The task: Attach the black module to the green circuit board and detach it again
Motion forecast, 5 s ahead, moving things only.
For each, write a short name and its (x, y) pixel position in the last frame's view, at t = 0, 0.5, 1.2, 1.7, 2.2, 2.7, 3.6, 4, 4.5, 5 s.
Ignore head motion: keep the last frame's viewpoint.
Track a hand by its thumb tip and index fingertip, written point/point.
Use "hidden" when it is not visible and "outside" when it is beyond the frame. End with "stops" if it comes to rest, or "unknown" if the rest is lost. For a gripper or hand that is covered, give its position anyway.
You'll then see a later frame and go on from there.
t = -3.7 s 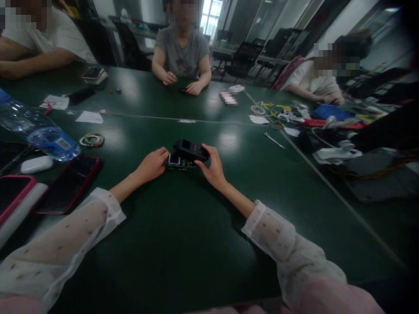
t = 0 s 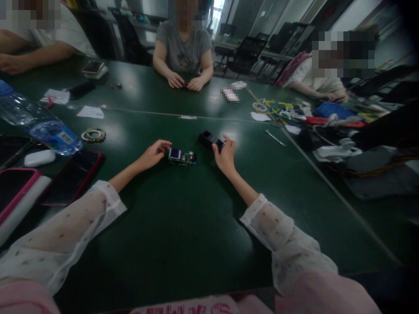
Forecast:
black plastic module: (211, 140) (211, 141) (209, 134) (186, 150) (182, 156) (182, 156) (184, 153) (186, 150) (219, 139) (220, 144)
left hand: (163, 153)/(171, 145) (171, 168)/(174, 153) stops
right hand: (214, 144)/(223, 135) (212, 146)/(219, 135) (211, 145)/(218, 131) (194, 160)/(192, 143) (192, 162)/(194, 143) (191, 167)/(189, 148) (192, 163)/(192, 146) (193, 161)/(194, 143) (220, 149)/(228, 137) (219, 152)/(232, 140)

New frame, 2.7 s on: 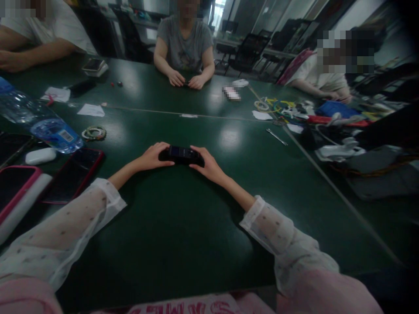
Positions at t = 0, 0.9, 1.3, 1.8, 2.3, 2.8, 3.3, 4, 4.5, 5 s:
black plastic module: (183, 154) (185, 152) (187, 148) (221, 138) (221, 143) (220, 143) (219, 142) (217, 141) (215, 140) (213, 141)
right hand: (192, 165)/(190, 146) (193, 162)/(193, 144) (194, 160)/(195, 141) (221, 147)/(230, 135) (220, 151)/(234, 139) (219, 151)/(232, 140) (217, 150)/(229, 141) (215, 149)/(224, 137) (215, 147)/(223, 137) (212, 149)/(219, 138)

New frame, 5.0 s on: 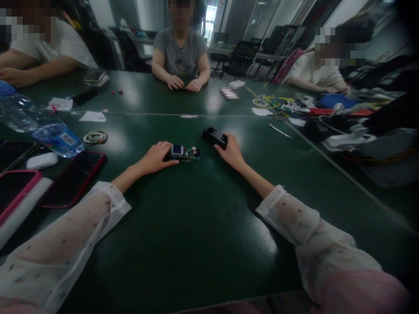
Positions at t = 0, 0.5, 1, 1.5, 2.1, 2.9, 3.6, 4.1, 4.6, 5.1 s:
black plastic module: (215, 138) (210, 130) (189, 147) (188, 150) (185, 153) stops
right hand: (216, 145)/(222, 133) (211, 144)/(221, 126) (198, 158)/(199, 136) (195, 162)/(195, 139) (193, 164)/(190, 144) (194, 163)/(192, 143) (195, 162)/(191, 142) (195, 162)/(192, 142) (195, 162)/(194, 144) (195, 162)/(195, 146)

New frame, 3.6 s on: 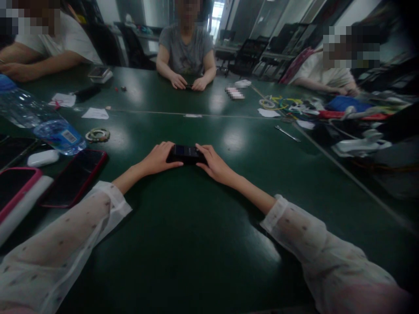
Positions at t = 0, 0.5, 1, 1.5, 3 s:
right hand: (198, 164)/(195, 143) (199, 163)/(196, 143) (198, 164)/(198, 145) (199, 164)/(199, 148) (201, 159)/(206, 144)

